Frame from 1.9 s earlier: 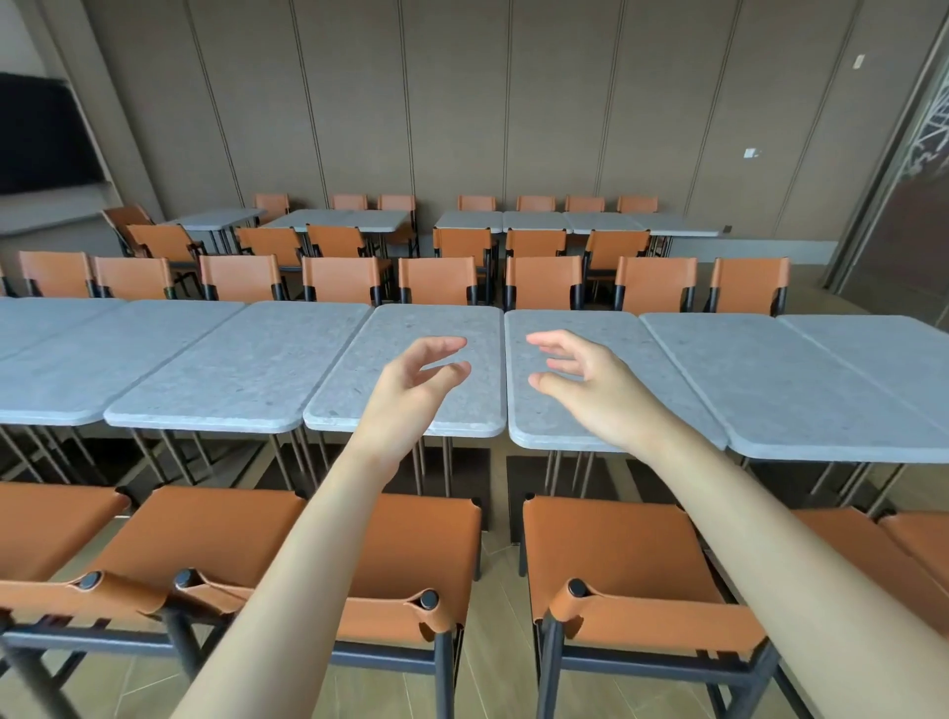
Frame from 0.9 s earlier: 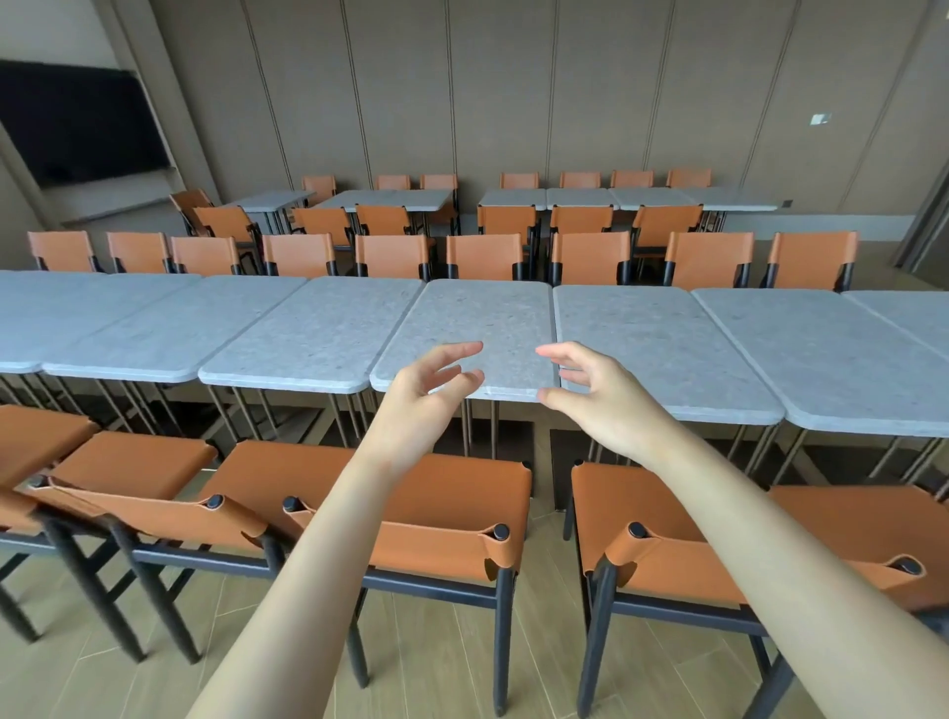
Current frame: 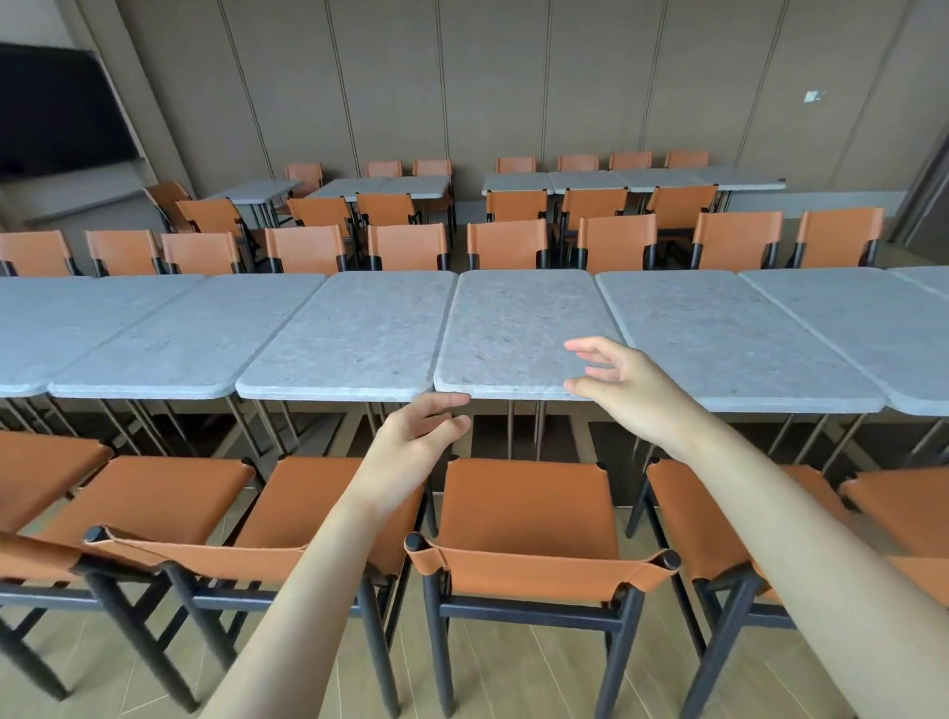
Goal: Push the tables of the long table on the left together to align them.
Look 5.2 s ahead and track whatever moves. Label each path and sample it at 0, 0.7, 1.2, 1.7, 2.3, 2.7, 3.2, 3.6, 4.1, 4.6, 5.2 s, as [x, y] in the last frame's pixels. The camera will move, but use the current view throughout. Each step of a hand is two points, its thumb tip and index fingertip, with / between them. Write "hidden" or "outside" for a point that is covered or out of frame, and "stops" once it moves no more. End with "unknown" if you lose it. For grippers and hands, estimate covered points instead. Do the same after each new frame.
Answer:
left hand: [464, 417]/[475, 397] [511, 347]/[512, 336] [538, 374]/[534, 357] [517, 368]/[512, 353] [516, 368]/[511, 354] [516, 370]/[509, 356] [517, 373]/[509, 359] [527, 400]/[510, 364] [500, 397]/[507, 367] stops
right hand: [567, 380]/[561, 340] [538, 343]/[535, 328] [560, 361]/[562, 348] [566, 369]/[572, 355] [564, 371]/[572, 357] [564, 372]/[572, 357] [563, 374]/[573, 360] [559, 406]/[575, 366] [567, 403]/[576, 367] [575, 400]/[576, 367] [579, 397]/[577, 367]

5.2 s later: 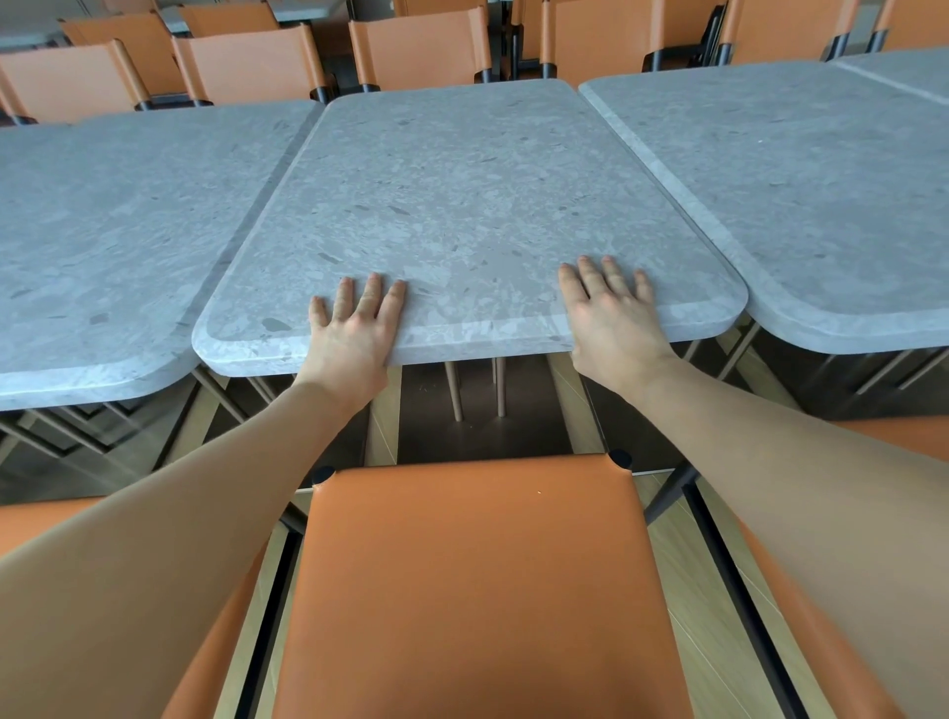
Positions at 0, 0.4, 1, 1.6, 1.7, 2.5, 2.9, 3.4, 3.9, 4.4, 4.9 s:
grey stone-top table: [460, 208] [461, 206] [456, 209] [458, 223] [457, 224] [459, 229] [462, 227] [462, 201] [451, 191] stops
left hand: [368, 350]/[391, 273] [362, 353]/[393, 271] [369, 352]/[399, 270] [365, 370]/[399, 288] [365, 371]/[399, 289] [361, 382]/[399, 298] [398, 394]/[403, 302] [422, 344]/[410, 312] outside unknown
right hand: [580, 336]/[572, 258] [589, 340]/[572, 259] [589, 349]/[570, 260] [600, 371]/[581, 278] [604, 368]/[582, 278] [604, 381]/[587, 287] [606, 396]/[588, 287] [524, 371]/[578, 287] outside unknown

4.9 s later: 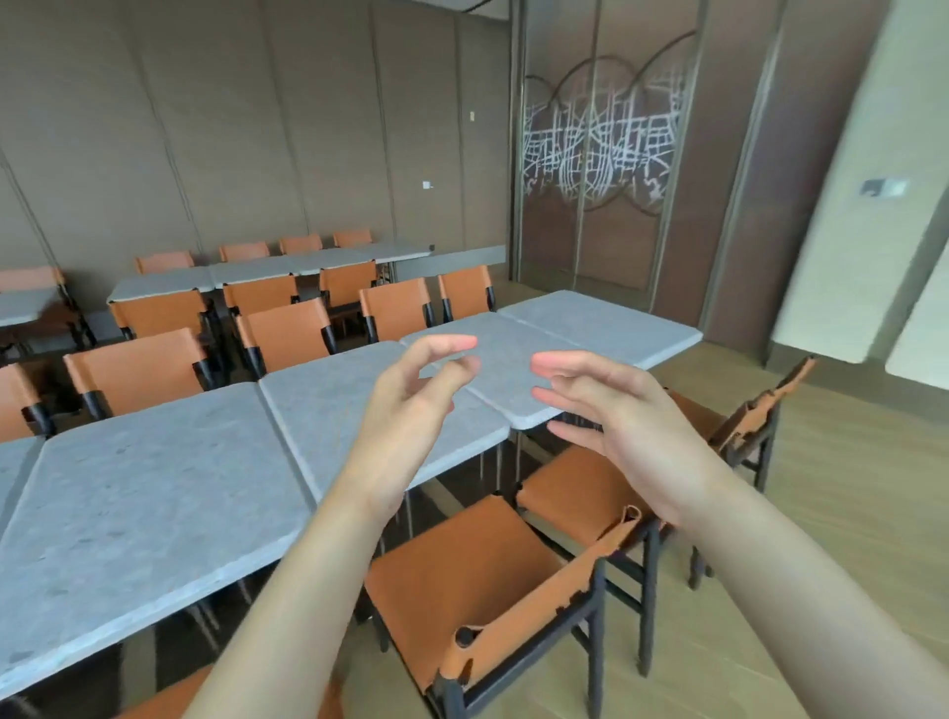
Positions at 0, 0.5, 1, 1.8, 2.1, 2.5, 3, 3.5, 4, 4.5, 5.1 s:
left hand: [473, 349]/[487, 336] [919, 337]/[935, 324] outside outside outside outside [948, 209]/outside [880, 207]/[885, 206] [855, 200]/[858, 199] [816, 202]/[818, 201] [744, 200]/[745, 199]
right hand: [557, 376]/[530, 356] outside outside outside outside outside outside [911, 203]/[902, 200] [878, 198]/[872, 196] [831, 201]/[826, 199] [753, 197]/[749, 195]

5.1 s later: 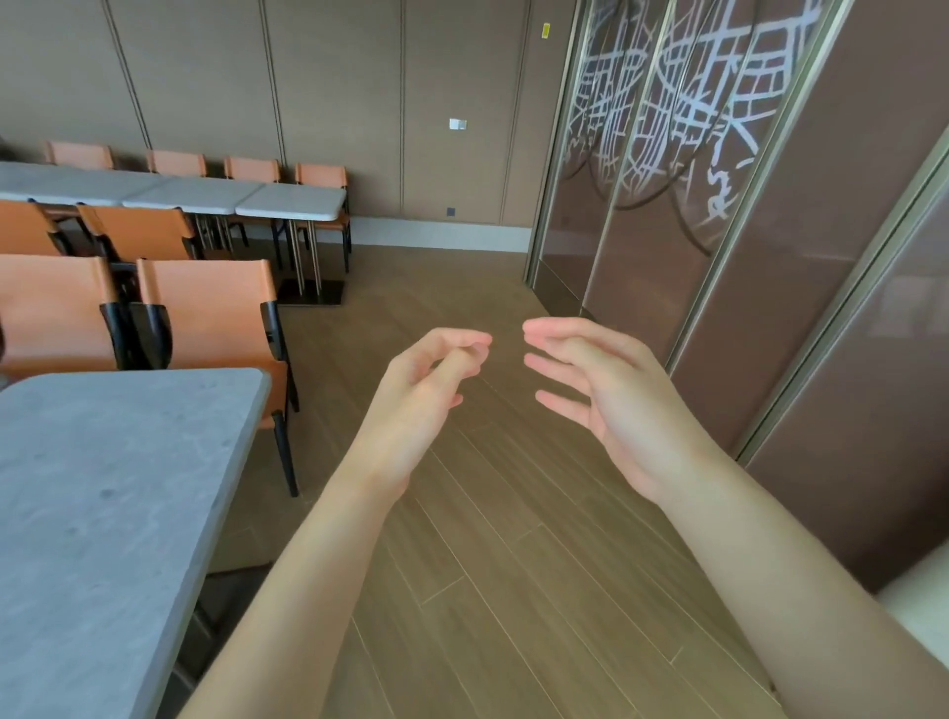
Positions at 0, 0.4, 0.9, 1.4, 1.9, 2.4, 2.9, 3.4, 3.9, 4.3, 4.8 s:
left hand: [471, 342]/[499, 335] [464, 286]/[483, 283] [517, 221]/[523, 217] [492, 195]/[499, 195] [415, 160]/[420, 161] [382, 146]/[385, 148] [369, 130]/[372, 131] [337, 126]/[337, 126] [291, 118]/[290, 118] [262, 127]/[261, 126] [235, 124]/[229, 124]
right hand: [549, 340]/[523, 322] [519, 277]/[502, 265] [555, 207]/[543, 199] [529, 190]/[521, 184] [441, 154]/[434, 150] [405, 144]/[398, 141] [384, 126]/[380, 123] [347, 125]/[344, 122] [296, 117]/[294, 114] [267, 126]/[268, 123] [238, 119]/[237, 117]

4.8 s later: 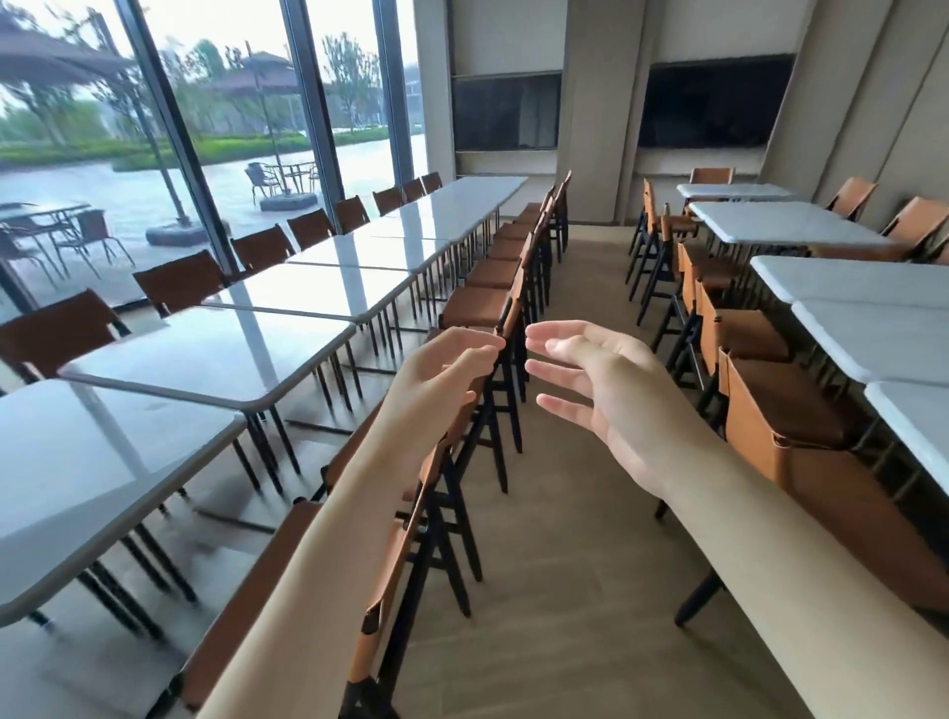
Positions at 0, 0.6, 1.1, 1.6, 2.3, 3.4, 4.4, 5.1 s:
left hand: [491, 348]/[504, 341] [546, 266]/[552, 262] [550, 224]/[555, 221] [579, 198]/[584, 197] [590, 182]/[594, 179] [560, 156]/[563, 155] [551, 147]/[554, 144] [510, 163]/[512, 162]
right hand: [551, 343]/[526, 333] [585, 260]/[569, 253] [572, 220]/[562, 215] [594, 194]/[585, 191] [607, 178]/[598, 176] [568, 157]/[563, 156] [554, 147]/[550, 146] [513, 159]/[509, 158]

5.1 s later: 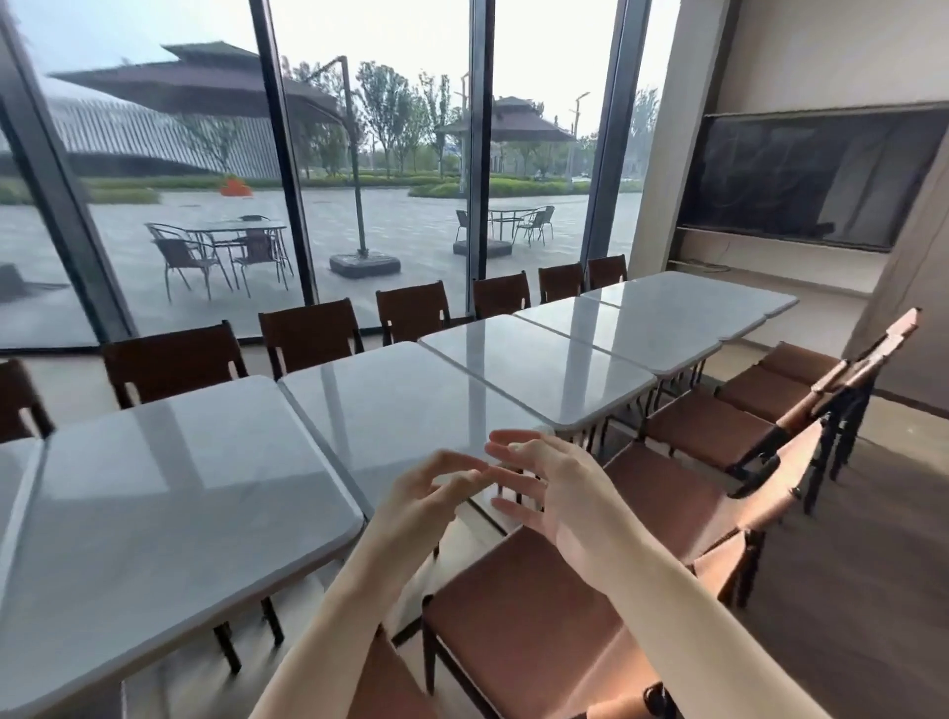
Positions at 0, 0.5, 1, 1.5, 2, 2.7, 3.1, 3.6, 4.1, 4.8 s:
grey stone-top table: [408, 415] [408, 415] [408, 415] [432, 428] [431, 434] [429, 433] [428, 433] [429, 432] [422, 429] [414, 423]
left hand: [479, 473]/[494, 468] [485, 389]/[490, 388] [491, 443]/[491, 436] [455, 507]/[440, 465] [459, 505]/[441, 463] [457, 506]/[435, 463] [455, 505]/[434, 462] [454, 505]/[434, 460] [450, 499]/[430, 457] [443, 489]/[423, 450]
right hand: [512, 451]/[490, 437] [503, 380]/[486, 376] [517, 421]/[508, 414] [481, 468]/[467, 446] [482, 463]/[470, 450] [477, 459]/[469, 443] [479, 458]/[468, 443] [477, 459]/[466, 443] [471, 453]/[463, 437] [462, 445]/[455, 429]

